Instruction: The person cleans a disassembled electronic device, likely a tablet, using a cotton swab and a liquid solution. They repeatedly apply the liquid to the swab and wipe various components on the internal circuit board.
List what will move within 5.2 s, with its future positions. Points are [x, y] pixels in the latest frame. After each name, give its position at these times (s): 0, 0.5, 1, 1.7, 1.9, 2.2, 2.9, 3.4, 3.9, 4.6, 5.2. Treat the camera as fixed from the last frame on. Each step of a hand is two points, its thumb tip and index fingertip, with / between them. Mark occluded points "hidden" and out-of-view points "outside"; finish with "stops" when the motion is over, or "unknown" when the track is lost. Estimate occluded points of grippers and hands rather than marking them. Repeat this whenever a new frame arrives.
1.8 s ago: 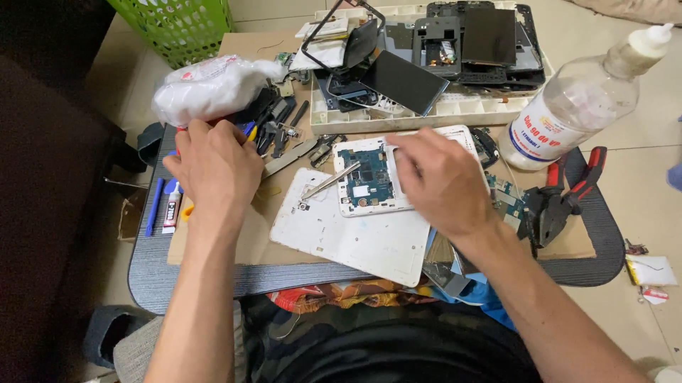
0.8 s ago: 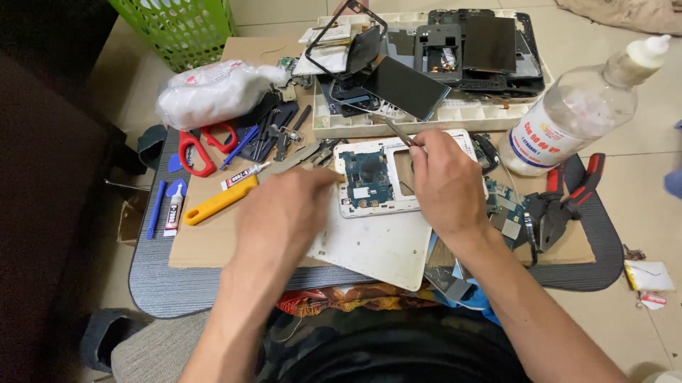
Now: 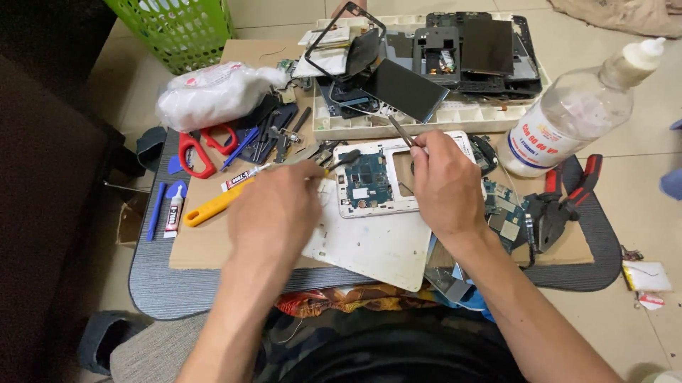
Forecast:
metal tweezers: [405, 136] [403, 136] [405, 134] [404, 133] [405, 133] [405, 133] [406, 134] [395, 148] [305, 170] [321, 180] [338, 182]
small yellow-handled brush: [329, 169] [341, 187] [328, 186] [317, 174] [312, 177] [320, 194] [266, 148] [260, 165] stops
left hand: [308, 185]/[322, 181] [326, 200]/[346, 195] [309, 200]/[329, 191] [296, 192]/[312, 180] [293, 196]/[312, 187] [306, 210]/[327, 200] [248, 166]/[259, 146] [366, 197]/[355, 159] [329, 168]/[336, 165] [347, 177]/[348, 167] [365, 182]/[356, 174]
right hand: [417, 146]/[417, 143] [415, 146]/[414, 143] [418, 144]/[416, 143] [416, 143]/[415, 141] [417, 142]/[416, 141] [418, 141]/[416, 140] [417, 143]/[416, 141] [404, 148]/[398, 145] [381, 174]/[366, 159] [390, 163]/[375, 154] [390, 171]/[381, 163]

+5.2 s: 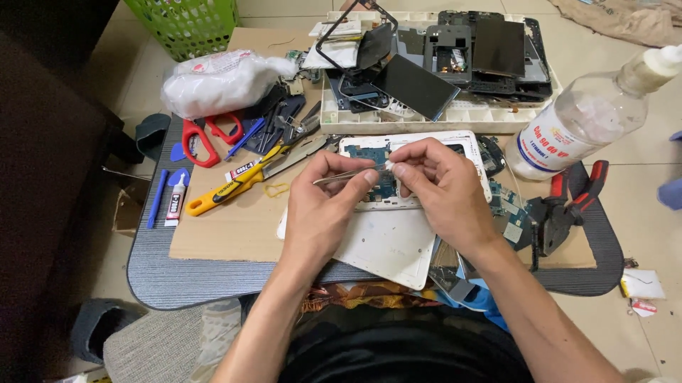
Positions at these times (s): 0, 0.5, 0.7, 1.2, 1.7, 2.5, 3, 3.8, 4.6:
metal tweezers: [345, 177] [346, 180] [349, 177] [349, 167] [342, 159] [345, 158] [345, 161] [345, 164] [331, 168]
clear plastic alcohol bottle: [584, 119] [584, 119] [584, 119] [584, 119] [509, 124] [485, 141] [484, 140] [482, 141] [587, 116]
small cotton wad: [389, 166] [388, 171] [391, 171] hidden hidden [385, 149] [387, 153] [386, 157] [369, 161]
left hand: [374, 178]/[364, 170] [377, 180]/[371, 175] [377, 177]/[370, 175] [376, 165]/[368, 168] [370, 156]/[362, 160] [374, 156]/[366, 161] [375, 158]/[367, 162] [375, 162]/[365, 166] [357, 165]/[349, 172]
right hand: [398, 168]/[389, 160] [396, 174]/[399, 156] [403, 172]/[406, 156] [558, 129]/[663, 127] [478, 143]/[528, 83] [469, 164]/[474, 110] [472, 161]/[469, 109] [478, 167]/[471, 109] [553, 122]/[639, 94]

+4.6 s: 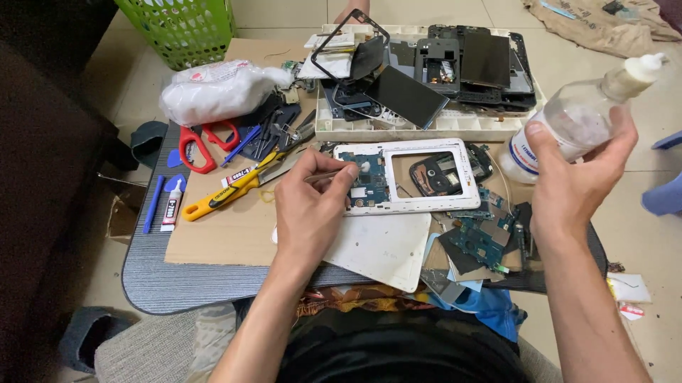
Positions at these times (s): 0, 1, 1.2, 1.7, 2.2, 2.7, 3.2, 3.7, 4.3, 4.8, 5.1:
metal tweezers: [328, 174] hidden hidden hidden hidden hidden [345, 176] [342, 169] [356, 177] [354, 189] hidden
left hand: [354, 172]/[346, 178] [351, 194]/[348, 199] [355, 193]/[354, 198] [356, 186]/[355, 189] [354, 174]/[355, 182] [359, 183]/[358, 187] [361, 176]/[361, 178] [363, 172]/[357, 167] [369, 178]/[368, 182] [368, 186]/[368, 189] [366, 186]/[367, 191]
right hand: [539, 131]/[617, 105] [388, 167]/[383, 150] [383, 168]/[377, 154] stops

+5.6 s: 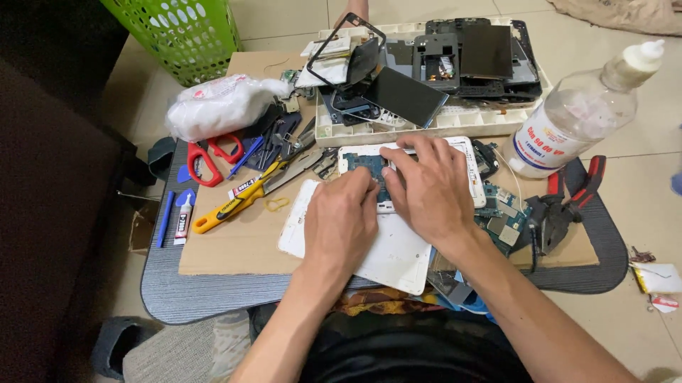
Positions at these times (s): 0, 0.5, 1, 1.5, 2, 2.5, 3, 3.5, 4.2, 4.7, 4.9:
metal tweezers: hidden hidden hidden [360, 179] [344, 172] [340, 167] [328, 161] [337, 157] [329, 150] [348, 153] [347, 157]
left hand: [373, 185]/[375, 194] [368, 180]/[370, 188] [367, 183]/[371, 189] [367, 177]/[370, 178] [361, 170]/[358, 166] [357, 168]/[353, 167] [350, 168]/[347, 166] [358, 173]/[357, 168] [349, 170]/[350, 164] [355, 165]/[357, 163] [355, 163]/[354, 165]

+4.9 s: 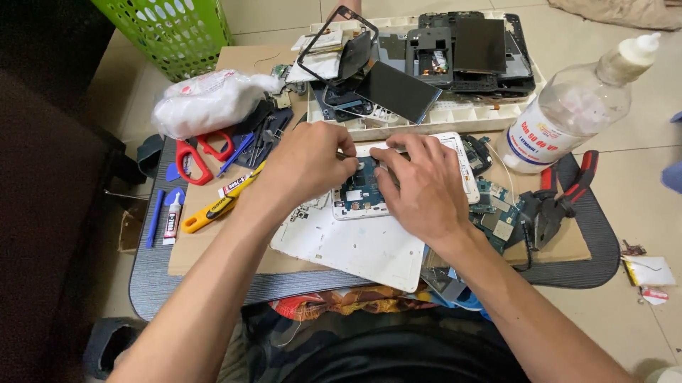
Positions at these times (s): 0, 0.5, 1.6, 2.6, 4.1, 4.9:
left hand: [350, 161]/[349, 163] [350, 177]/[352, 179] [356, 176]/[356, 181] [359, 184]/[358, 185] [350, 169]/[348, 170] [340, 161]/[345, 157]

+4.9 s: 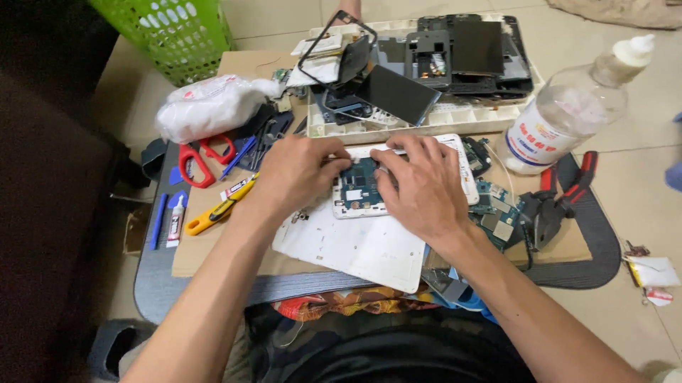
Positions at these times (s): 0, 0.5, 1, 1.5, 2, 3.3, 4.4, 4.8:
left hand: [338, 164]/[343, 160] [342, 169]/[350, 164] [349, 166]/[355, 171] [340, 178]/[342, 177] [340, 171]/[341, 165] [344, 170]/[344, 170] [343, 178]/[347, 175] [327, 169]/[332, 165]
right hand: [381, 171]/[375, 158] [380, 171]/[375, 158] [376, 172]/[372, 160] [376, 171]/[370, 160] [375, 170]/[369, 159] [375, 172]/[372, 161] [357, 154]/[352, 155] [388, 138]/[403, 156]

